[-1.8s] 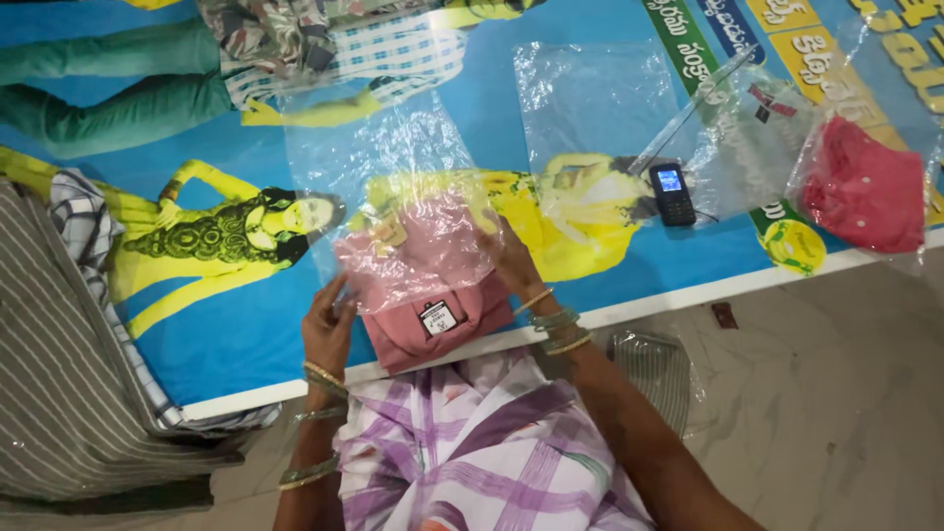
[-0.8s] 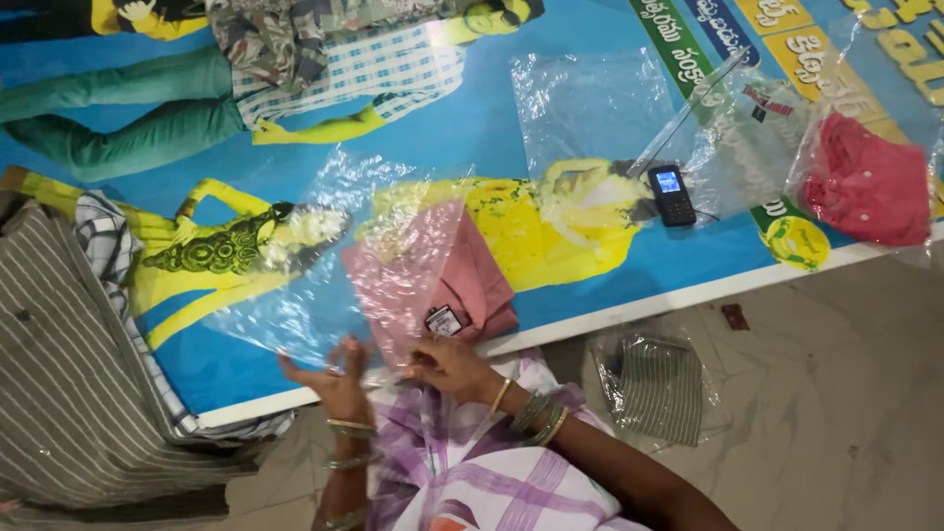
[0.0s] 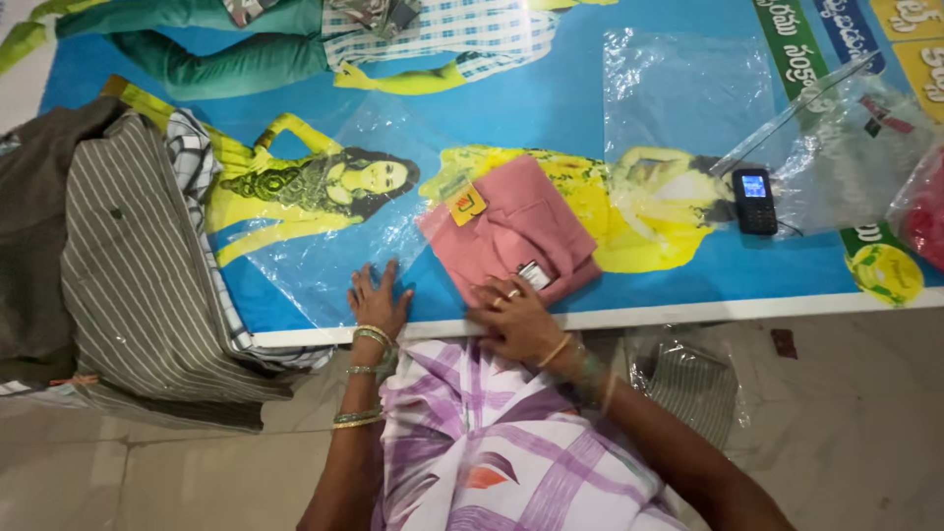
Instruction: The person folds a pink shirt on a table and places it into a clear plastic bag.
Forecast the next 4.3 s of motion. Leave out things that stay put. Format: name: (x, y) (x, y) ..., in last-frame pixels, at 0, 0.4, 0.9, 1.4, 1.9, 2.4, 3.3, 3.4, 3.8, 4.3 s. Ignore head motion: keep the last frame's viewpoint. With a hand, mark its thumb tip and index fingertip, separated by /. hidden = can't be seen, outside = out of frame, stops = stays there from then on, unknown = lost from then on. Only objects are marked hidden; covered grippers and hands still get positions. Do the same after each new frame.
pink shirt: (509, 233) (517, 242) (500, 259) (499, 256) (521, 232) (579, 270) (610, 264) (616, 261) (621, 255) (612, 268)
clear plastic bag: (342, 221) (353, 245) (352, 243) (352, 243) (385, 215) (346, 221) (381, 209) (380, 210) (370, 206) (369, 219)
left hand: (411, 292)/(394, 260) (461, 301)/(450, 298) (493, 296)/(462, 301) (480, 294)/(471, 296) (461, 290)/(440, 268) (402, 254)/(389, 230) (435, 288)/(427, 271) (434, 284)/(432, 276) (458, 291)/(444, 273) (464, 288)/(457, 276)
right hand: (481, 340)/(468, 314) (574, 230)/(585, 208) (540, 262)/(562, 232) (467, 337)/(485, 272) (523, 274)/(521, 233) (593, 302)/(595, 281) (614, 307)/(617, 289) (619, 308)/(626, 286) (627, 307)/(638, 284) (616, 319)/(625, 290)

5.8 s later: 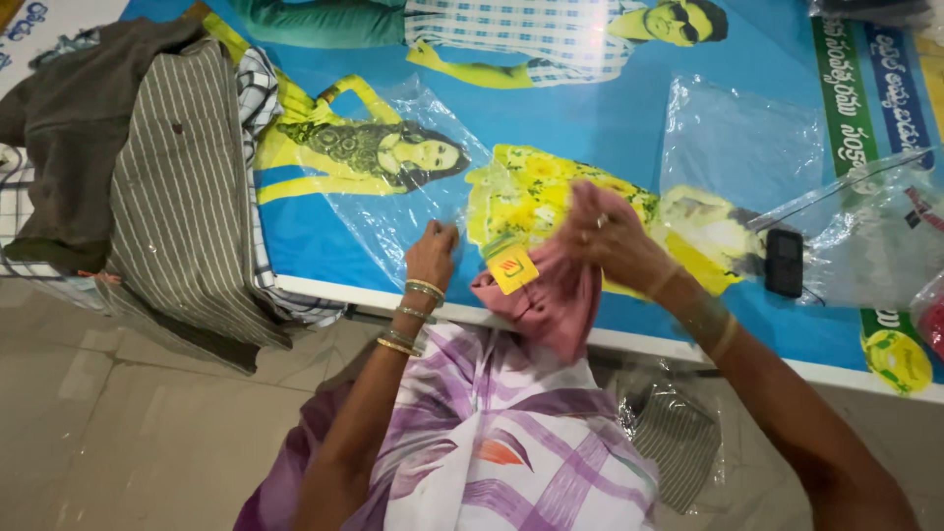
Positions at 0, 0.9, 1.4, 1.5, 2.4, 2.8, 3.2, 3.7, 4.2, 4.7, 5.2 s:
pink shirt: (555, 277) (532, 223) (519, 215) (522, 215) (569, 206) (578, 302) (533, 276) (565, 215) (551, 225) (548, 219) (539, 210)
clear plastic bag: (395, 180) (393, 196) (393, 196) (391, 193) (375, 188) (386, 199) (466, 199) (579, 226) (555, 245) (551, 246) (538, 238)
left hand: (451, 241)/(452, 237) (500, 268)/(474, 262) (485, 276)/(475, 259) (470, 269)/(463, 256) (425, 256)/(438, 226) (458, 262)/(488, 232) (512, 302)/(539, 279) (584, 396)/(630, 388) (490, 332)/(528, 295) (463, 328)/(504, 288) (439, 330)/(489, 287)
right hand: (588, 250)/(566, 250) (546, 224)/(576, 206) (475, 242)/(513, 218) (472, 243)/(515, 212) (563, 212)/(576, 183) (575, 327)/(581, 293) (530, 323)/(534, 284) (539, 245)/(550, 200) (533, 309)/(537, 254) (505, 275)/(517, 234) (511, 267)/(515, 226)

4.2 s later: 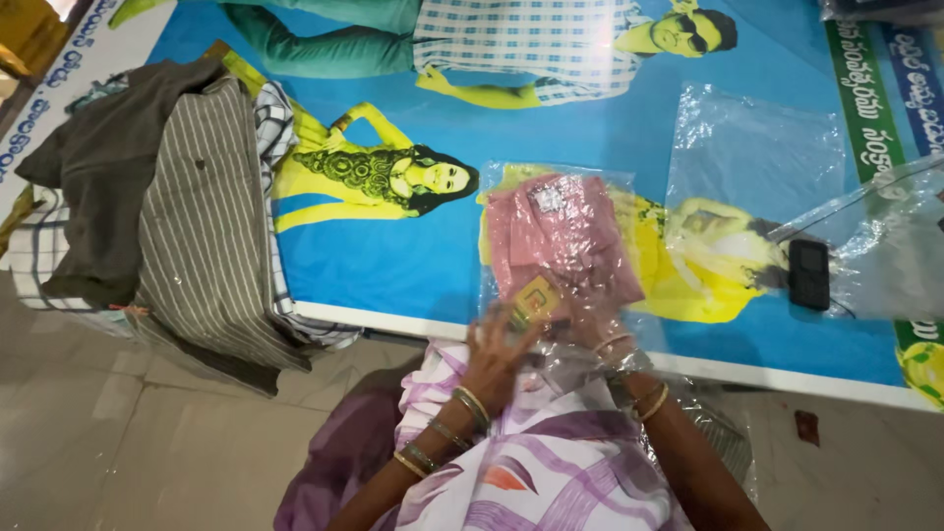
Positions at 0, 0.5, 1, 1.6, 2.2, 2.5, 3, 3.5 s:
pink shirt: (561, 243) (557, 237) (548, 229) (544, 239) (540, 248) (540, 244) (530, 250) (530, 270)
clear plastic bag: (563, 265) (561, 266) (548, 257) (546, 263) (544, 269) (541, 267) (532, 271) (539, 292)
left hand: (506, 355)/(541, 316) (480, 352)/(517, 310) (455, 355)/(503, 310) (472, 377)/(481, 352) (537, 313)/(539, 276) (538, 266)/(532, 228) (471, 292)/(450, 261) (488, 352)/(454, 292)
right hand: (549, 328)/(549, 273) (518, 295)/(527, 253) (524, 287)/(525, 246) (532, 376)/(517, 348) (597, 287)/(591, 263) (540, 243)/(550, 208) (580, 270)/(630, 242) (562, 322)/(616, 272)

